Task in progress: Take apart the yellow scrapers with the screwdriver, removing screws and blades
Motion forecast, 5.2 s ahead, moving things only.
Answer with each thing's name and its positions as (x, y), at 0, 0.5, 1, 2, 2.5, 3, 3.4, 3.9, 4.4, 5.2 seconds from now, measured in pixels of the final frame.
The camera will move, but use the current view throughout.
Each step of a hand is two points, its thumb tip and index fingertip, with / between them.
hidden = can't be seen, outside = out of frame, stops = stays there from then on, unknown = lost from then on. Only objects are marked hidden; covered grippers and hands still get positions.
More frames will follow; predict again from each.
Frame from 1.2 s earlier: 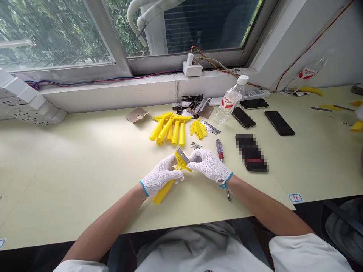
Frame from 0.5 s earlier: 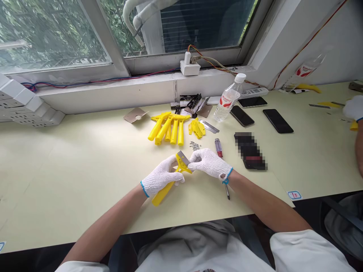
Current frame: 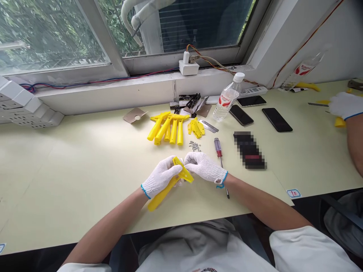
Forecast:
yellow scraper handle: (168, 187) (161, 176) (162, 176) (162, 176) (162, 176) (162, 176) (162, 177) (157, 182) (161, 182) (161, 182)
metal scraper blade: (183, 167) (183, 177) (187, 173) (188, 175) (189, 175) (188, 175) (189, 175) (192, 173) stops
left hand: (184, 166)/(183, 168) (172, 155)/(171, 155) (171, 154)/(170, 153) (171, 153)/(170, 153) (171, 154)/(170, 153) (171, 153)/(170, 153) (172, 154)/(171, 153) (170, 160)/(171, 155) (194, 204)/(197, 174) (183, 167)/(185, 170)
right hand: (187, 166)/(187, 168) (184, 187)/(181, 165) (187, 185)/(181, 166) (191, 186)/(187, 167) (191, 185)/(187, 167) (192, 183)/(185, 165) (193, 185)/(185, 166) (196, 185)/(185, 163) (195, 173)/(184, 154) (193, 156)/(189, 157)

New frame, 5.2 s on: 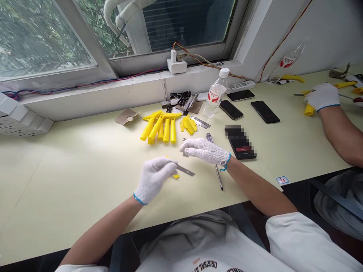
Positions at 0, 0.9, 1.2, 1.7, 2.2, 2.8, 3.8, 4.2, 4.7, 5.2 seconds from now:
yellow scraper handle: (152, 180) (152, 180) (165, 173) (157, 185) (159, 186) (159, 186) (159, 187) (157, 186) (159, 183) (158, 183)
metal scraper blade: (184, 170) (183, 169) (180, 161) (177, 161) (178, 162) (178, 164) (178, 163) (178, 163) (176, 159) (176, 159)
left hand: (175, 164)/(177, 167) (163, 156)/(162, 158) (175, 177)/(164, 176) (176, 171)/(178, 169) (178, 173)/(176, 174) (179, 174)/(176, 178) (177, 174)/(176, 176) (176, 173)/(175, 175) (174, 168)/(174, 171) (173, 168)/(174, 171)
right hand: (184, 153)/(181, 153) (181, 171)/(190, 172) (182, 163)/(190, 167) (180, 162)/(183, 167) (180, 162)/(184, 167) (182, 164)/(190, 164) (178, 164)/(186, 167) (194, 139)/(197, 144) (196, 140)/(194, 138) (187, 134)/(192, 129)

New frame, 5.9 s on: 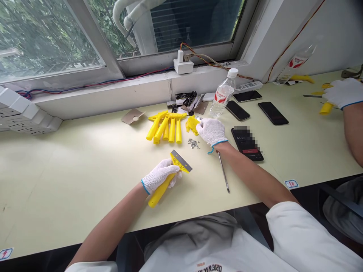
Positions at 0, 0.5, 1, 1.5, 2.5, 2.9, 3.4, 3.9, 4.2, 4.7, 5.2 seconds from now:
yellow scraper handle: (166, 182) (165, 181) (164, 181) (164, 181) (168, 186) (167, 187) (167, 183) (169, 190) (169, 194) (169, 194) (170, 188)
metal scraper blade: (182, 160) (177, 153) (177, 153) (177, 153) (187, 167) (186, 168) (180, 158) (188, 166) (190, 170) (194, 176) (194, 176)
yellow blade clamp plate: (197, 127) (178, 159) (174, 157) (175, 157) (184, 169) (183, 170) (179, 161) (185, 169) (188, 174) stops
left hand: (179, 168)/(180, 172) (178, 165)/(179, 169) (177, 164)/(177, 166) (177, 158)/(178, 166) (184, 170)/(184, 180) (185, 173)/(184, 182) (180, 163)/(180, 167) (187, 174)/(188, 178) (188, 176)/(190, 183) (188, 180)/(191, 187) (186, 182)/(188, 185)
right hand: (200, 124)/(202, 127) (186, 162)/(185, 162) (186, 164)/(175, 164) (184, 165)/(178, 163) (183, 165)/(185, 165) (187, 154)/(188, 158) (199, 146)/(202, 148) (194, 152)/(195, 154) (183, 166)/(186, 169) (185, 166)/(183, 159) (187, 169)/(185, 167)

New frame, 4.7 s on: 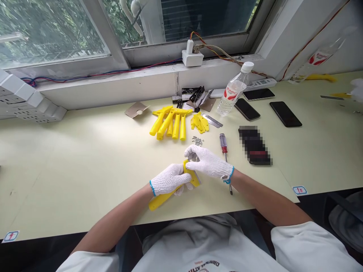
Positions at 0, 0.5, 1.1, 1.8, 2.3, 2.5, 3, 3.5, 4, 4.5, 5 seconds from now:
yellow scraper handle: (170, 192) (171, 185) (179, 173) (171, 171) (170, 173) (171, 173) (171, 176) stops
metal scraper blade: (196, 175) (197, 175) (196, 163) (176, 152) (176, 148) (178, 149) stops
yellow blade clamp plate: (192, 175) (193, 174) (193, 164) (176, 158) (175, 153) (177, 154) stops
left hand: (191, 179)/(193, 186) (188, 181)/(190, 184) (178, 175)/(187, 158) (179, 179)/(183, 176) (181, 174)/(183, 169) (183, 174)/(186, 167) (186, 172)/(187, 167) (184, 163)/(185, 168) stops
right hand: (188, 164)/(187, 157) (189, 168)/(188, 165) (194, 150)/(191, 151) (201, 141)/(198, 143) (199, 141)/(196, 142) (192, 146)/(185, 148) (189, 151)/(187, 153) (190, 151)/(187, 154) (193, 159)/(184, 151) (198, 145)/(192, 143) (193, 144)/(193, 137)

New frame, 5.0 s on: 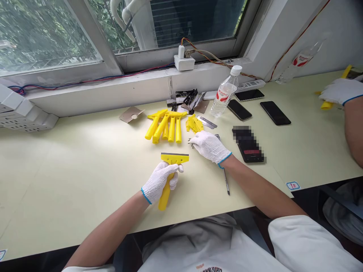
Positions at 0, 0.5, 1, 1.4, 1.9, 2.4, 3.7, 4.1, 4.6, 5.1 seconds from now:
small metal screw: hidden hidden hidden hidden hidden hidden (176, 160) (179, 161) (182, 162) (183, 163)
right hand: (189, 147)/(189, 140) (188, 147)/(188, 139) (183, 146)/(184, 137) (185, 143)/(185, 135) (189, 142)/(189, 144) (189, 141)/(189, 143) (180, 158)/(180, 164) (183, 159)/(182, 162) (187, 159)/(182, 159) (189, 155)/(187, 152)

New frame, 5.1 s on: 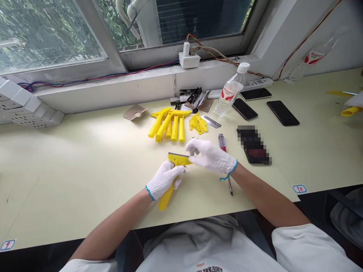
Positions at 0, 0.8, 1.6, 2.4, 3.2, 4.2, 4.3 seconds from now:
screwdriver with purple and red handle: (224, 151) (225, 133) (222, 133) (224, 135) (204, 147) (209, 138) (207, 139)
right hand: (192, 154)/(190, 151) (236, 117)/(235, 115) (234, 118)/(233, 118) (237, 119)/(237, 118) (204, 149)/(204, 133) (214, 129)/(219, 108) (210, 131)/(213, 112)

